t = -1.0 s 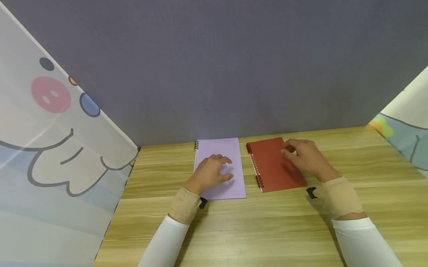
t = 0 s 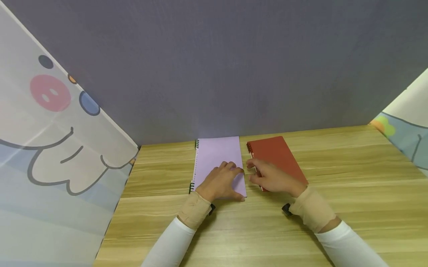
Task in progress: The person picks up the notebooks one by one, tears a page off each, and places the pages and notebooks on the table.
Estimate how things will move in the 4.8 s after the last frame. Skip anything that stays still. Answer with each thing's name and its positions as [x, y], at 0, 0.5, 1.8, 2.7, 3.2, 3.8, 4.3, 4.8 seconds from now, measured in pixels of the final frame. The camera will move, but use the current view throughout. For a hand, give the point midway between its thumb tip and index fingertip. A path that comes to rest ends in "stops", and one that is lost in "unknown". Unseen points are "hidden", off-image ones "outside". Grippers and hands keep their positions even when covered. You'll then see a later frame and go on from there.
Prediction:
left hand: [245, 189] [244, 189] [243, 188] [237, 172] [233, 165] [223, 158] [203, 151] [185, 152]
right hand: [249, 173] [247, 174] [244, 179] [245, 169] [239, 183] [239, 194] stops

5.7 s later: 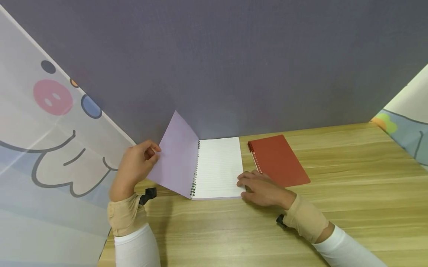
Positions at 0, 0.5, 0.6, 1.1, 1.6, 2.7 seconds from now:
left hand: [153, 155] [145, 163] [144, 165] [144, 174] [146, 180] [160, 169]

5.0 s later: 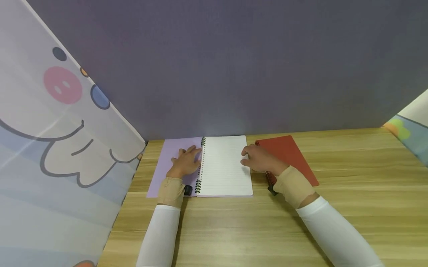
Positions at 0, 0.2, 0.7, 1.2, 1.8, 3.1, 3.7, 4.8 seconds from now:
right hand: [242, 160] [239, 152] [235, 146] [236, 147] [236, 145] [233, 154] [229, 192] [233, 191]

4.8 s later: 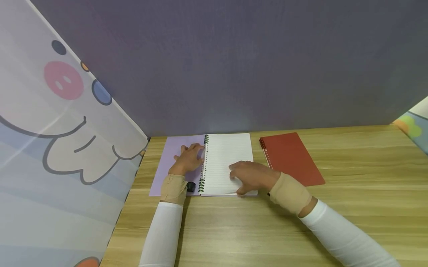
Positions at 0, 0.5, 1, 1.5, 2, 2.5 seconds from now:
right hand: [237, 190] [243, 172] [247, 148] [246, 139] [241, 152] [242, 154]

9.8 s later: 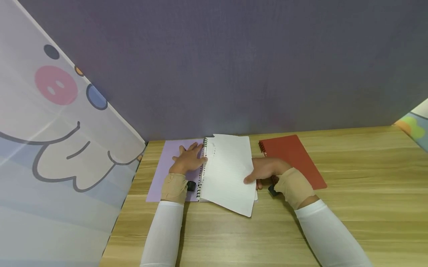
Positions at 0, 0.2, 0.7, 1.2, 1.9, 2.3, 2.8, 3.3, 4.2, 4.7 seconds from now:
left hand: [202, 152] [203, 152] [203, 157] [206, 163] stops
right hand: [249, 185] [248, 185] [249, 183] [251, 190] [251, 189] [250, 189] [251, 190] [254, 193] stops

